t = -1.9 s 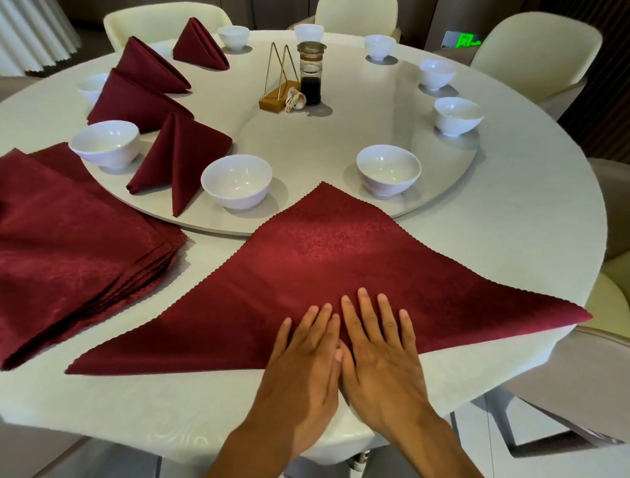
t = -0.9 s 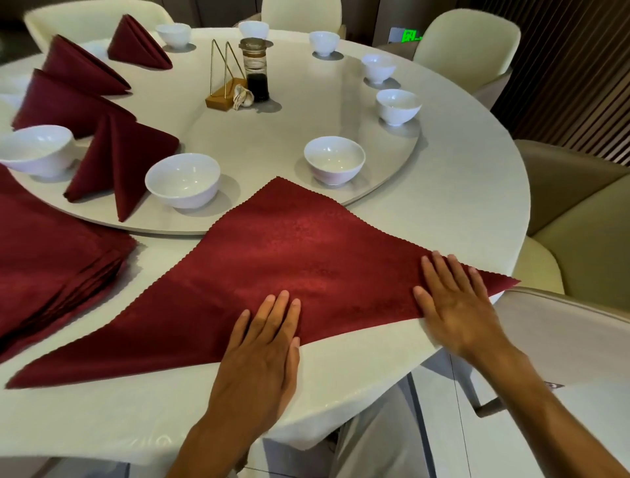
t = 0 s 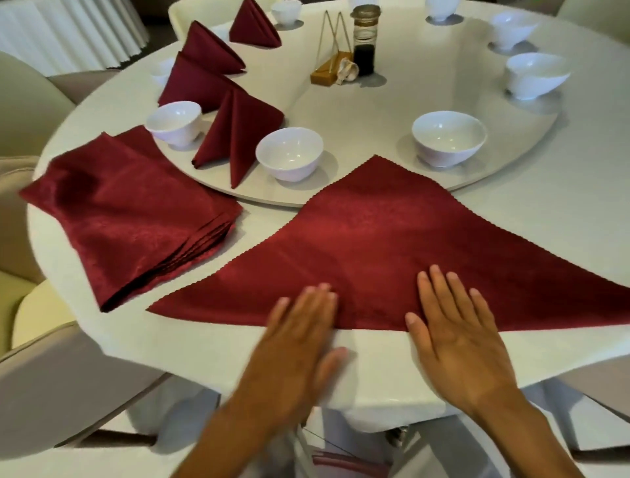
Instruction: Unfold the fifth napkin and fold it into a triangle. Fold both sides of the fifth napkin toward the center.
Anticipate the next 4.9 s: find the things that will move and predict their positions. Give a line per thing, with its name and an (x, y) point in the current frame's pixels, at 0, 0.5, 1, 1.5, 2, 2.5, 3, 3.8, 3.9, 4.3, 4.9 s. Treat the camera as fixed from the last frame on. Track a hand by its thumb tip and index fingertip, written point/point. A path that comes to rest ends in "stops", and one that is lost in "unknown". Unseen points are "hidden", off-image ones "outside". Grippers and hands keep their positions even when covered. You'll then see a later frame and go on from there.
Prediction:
dark red cloth napkin: (379, 256) (378, 256) (372, 258) (394, 246) (405, 251) (401, 252) (403, 249) (403, 249) (402, 250) (401, 249) (394, 255)
left hand: (341, 346)/(328, 298) (190, 335)/(189, 293) (185, 277)/(185, 262) (332, 131)/(335, 125) (292, 227)/(291, 208) (294, 233)/(293, 228) (351, 296)/(352, 285) (315, 292)/(313, 250) (301, 268)/(294, 231) (379, 315)/(371, 276) (400, 341)/(371, 280)
right hand: (416, 309)/(431, 281) (416, 311)/(429, 278) (361, 344)/(371, 299) (377, 317)/(377, 289) (390, 307)/(388, 295) (392, 322)/(392, 318) (395, 325)/(394, 316) (396, 324)/(393, 315) (396, 326)/(393, 314) (394, 325)/(395, 328) (607, 321)/(585, 298)

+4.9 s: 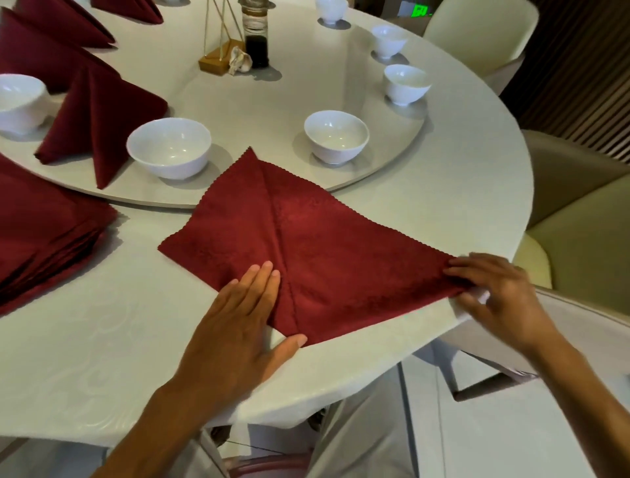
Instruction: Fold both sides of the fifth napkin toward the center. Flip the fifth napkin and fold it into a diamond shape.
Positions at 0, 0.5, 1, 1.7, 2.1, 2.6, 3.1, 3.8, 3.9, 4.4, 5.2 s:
dark red cloth napkin: (295, 251) (296, 241) (271, 240) (271, 233) (276, 232) (274, 234) (274, 237) (277, 230) (275, 231) (300, 315) (286, 331)
left hand: (303, 337)/(274, 279) (305, 340)/(277, 278) (304, 346)/(296, 304) (310, 327)/(302, 312) (309, 331)/(299, 314) (307, 328)/(295, 313) (265, 330)/(273, 296) (274, 286)/(296, 258) (279, 278)/(302, 255) (264, 224)/(276, 218) (262, 223)/(267, 213)
right hand: (462, 290)/(448, 274) (395, 148)/(394, 145) (284, 163)/(275, 163) (280, 159)/(277, 134) (310, 323)/(298, 282) (324, 299)/(310, 261) (317, 312)/(297, 277) (339, 264)/(308, 247) (342, 255)/(311, 242) (332, 227)/(307, 222) (286, 224)/(279, 209)

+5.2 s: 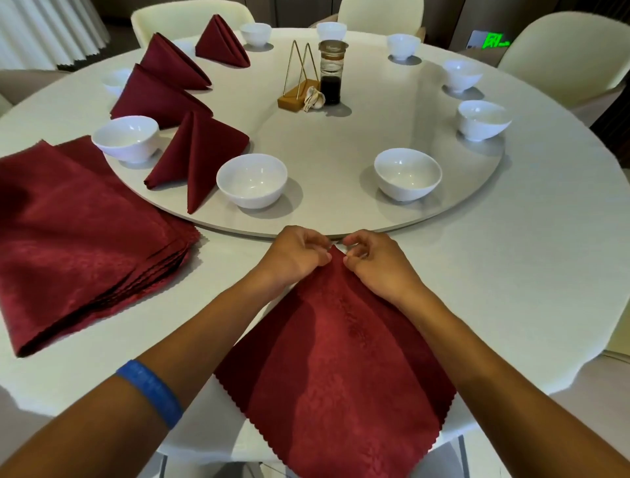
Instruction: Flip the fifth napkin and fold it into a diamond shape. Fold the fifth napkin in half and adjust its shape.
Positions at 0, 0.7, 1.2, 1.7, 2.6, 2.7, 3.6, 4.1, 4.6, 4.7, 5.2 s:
dark red cloth napkin: (340, 370) (334, 377) (350, 377) (356, 374) (336, 308) (336, 311) (337, 354) (338, 335) (342, 335) (340, 333) (345, 309)
left hand: (325, 256)/(331, 246) (233, 362)/(242, 325) (345, 319)/(346, 277) (347, 313)/(346, 274) (293, 255)/(293, 257) (294, 261)/(294, 259) (273, 370)/(284, 365) (354, 411)/(349, 354) (347, 414)/(343, 359) (349, 410)/(343, 357) (351, 360)/(355, 315)
right hand: (349, 260)/(342, 244) (339, 301)/(342, 260) (347, 296)/(348, 256) (436, 340)/(434, 299) (369, 244)/(378, 250) (371, 248)/(384, 251) (390, 384)/(373, 373) (373, 387)/(363, 355) (418, 319)/(415, 276) (373, 361)/(367, 316) (343, 372)/(345, 318)

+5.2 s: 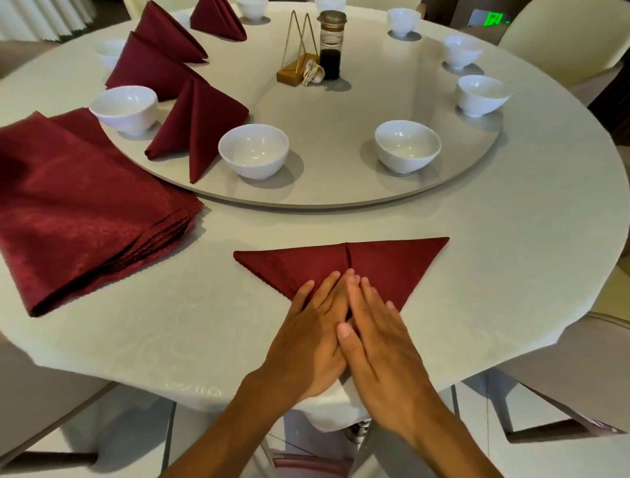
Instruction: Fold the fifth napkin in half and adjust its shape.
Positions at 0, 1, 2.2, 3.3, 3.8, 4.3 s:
dark red cloth napkin: (346, 271) (344, 275) (357, 278) (352, 280) (373, 264) (353, 280)
left hand: (352, 318)/(356, 278) (311, 273)/(304, 237) (347, 292)/(345, 259) (331, 252)/(369, 249) (364, 237)/(403, 217) (337, 265)/(334, 241)
right hand: (346, 325)/(347, 278) (335, 336)/(348, 295) (376, 295)/(383, 254) (336, 345)/(354, 313) (355, 276)/(375, 235) (375, 271)/(377, 245)

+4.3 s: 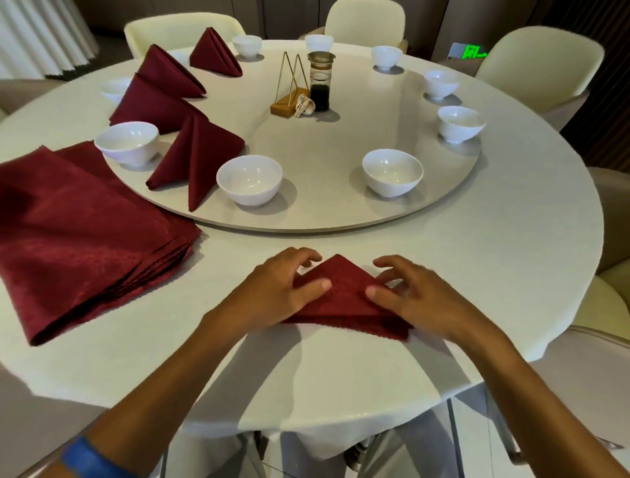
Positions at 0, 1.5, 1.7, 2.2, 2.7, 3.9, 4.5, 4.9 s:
dark red cloth napkin: (345, 301) (371, 300) (347, 298) (341, 297) (342, 298) (330, 309) (327, 307) (340, 314)
left hand: (329, 286)/(326, 264) (331, 303)/(327, 271) (329, 304)/(328, 272) (320, 304)/(324, 270) (322, 295)/(319, 287) (322, 306)/(328, 270) (304, 320)/(308, 286) (307, 325)/(311, 286)
right hand: (365, 291)/(367, 266) (321, 287)/(328, 257) (377, 301)/(383, 266) (369, 305)/(376, 266) (376, 309)/(387, 276) (328, 310)/(333, 283) (344, 281)/(346, 263) (331, 289)/(341, 283)

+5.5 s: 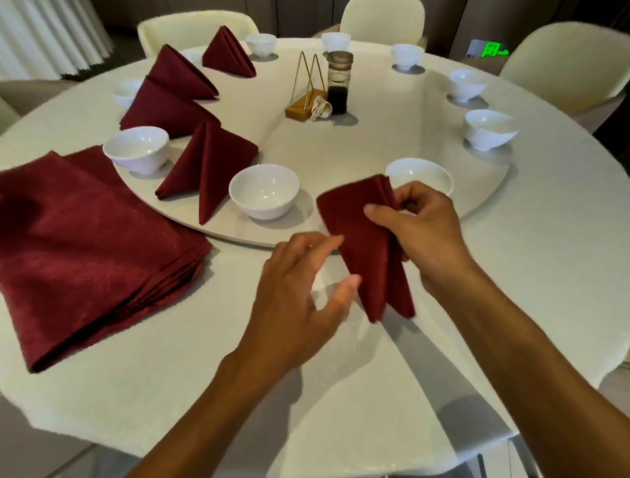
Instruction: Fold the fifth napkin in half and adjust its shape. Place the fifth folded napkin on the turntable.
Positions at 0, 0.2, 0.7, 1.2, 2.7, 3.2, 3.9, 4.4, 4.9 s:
dark red cloth napkin: (366, 237) (345, 204) (337, 200) (336, 189) (196, 160) stops
round turntable: (315, 132) (315, 132) (315, 132) (315, 132) (314, 132) (301, 139) stops
dark red cloth napkin: (91, 249) (91, 249) (91, 249) (91, 249) (67, 239) (65, 243) (185, 301) (186, 303) (186, 314)
left hand: (359, 272)/(344, 230) (355, 234)/(340, 209) (324, 236)/(315, 240) (318, 234)/(304, 232) (145, 281)/(142, 277) (101, 285)/(116, 299) (148, 310)/(167, 294) (172, 353)/(175, 344) (243, 400)/(251, 396)
right hand: (363, 203)/(381, 206) (344, 177)/(357, 175) (350, 232)/(359, 231) (360, 227)/(372, 230) (339, 262)/(351, 228) (311, 272)/(332, 233) (289, 382)/(258, 394) (258, 377)/(267, 299) (270, 402)/(226, 341)

